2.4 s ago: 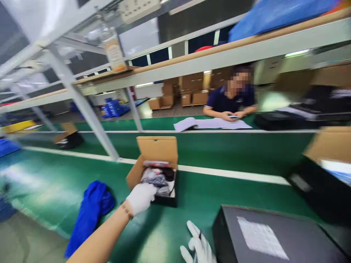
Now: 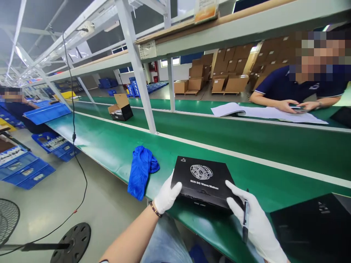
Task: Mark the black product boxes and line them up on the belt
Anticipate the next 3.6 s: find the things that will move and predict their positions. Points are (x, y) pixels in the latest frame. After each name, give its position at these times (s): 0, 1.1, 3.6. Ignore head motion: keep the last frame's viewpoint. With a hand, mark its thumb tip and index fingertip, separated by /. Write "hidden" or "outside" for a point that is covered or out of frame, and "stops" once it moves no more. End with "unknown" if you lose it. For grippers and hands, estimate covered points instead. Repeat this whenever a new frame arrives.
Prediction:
black product box: (202, 183) (198, 184) (271, 203)
black marker pen: (246, 219) (224, 227) outside
left hand: (181, 182)/(182, 169) (179, 185)/(169, 171) (243, 168)/(231, 154)
right hand: (228, 201)/(230, 191) (225, 211)/(219, 203) (316, 160)/(308, 179)

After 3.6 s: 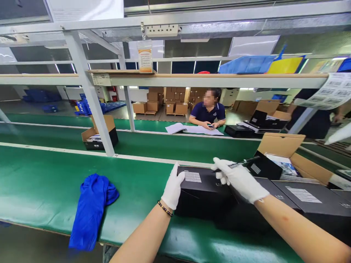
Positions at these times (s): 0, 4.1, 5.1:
black product box: (200, 191) (154, 186) (154, 186)
black product box: (101, 137) hidden (119, 193)
black marker pen: (239, 164) (151, 181) (148, 209)
right hand: (210, 157)/(212, 169) (142, 172)/(148, 173) (144, 200)/(141, 194)

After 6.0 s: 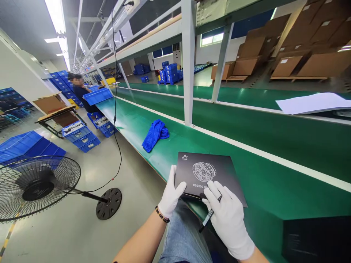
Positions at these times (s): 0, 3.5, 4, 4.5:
black product box: (207, 179) (181, 179) (237, 196) (284, 219)
black marker pen: (210, 215) hidden hidden outside
left hand: (184, 182)/(172, 166) (184, 186)/(167, 164) (224, 203)/(209, 179) (238, 216)/(219, 183)

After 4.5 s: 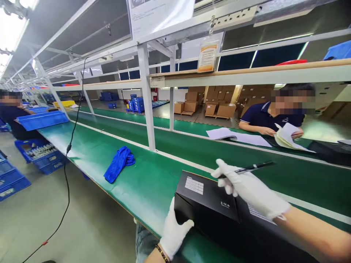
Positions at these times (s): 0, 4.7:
black product box: (207, 208) (214, 188)
black marker pen: (248, 169) (336, 52)
left hand: (189, 222)/(176, 197) (146, 169)/(146, 176)
right hand: (217, 159)/(216, 176) (314, 67)/(300, 72)

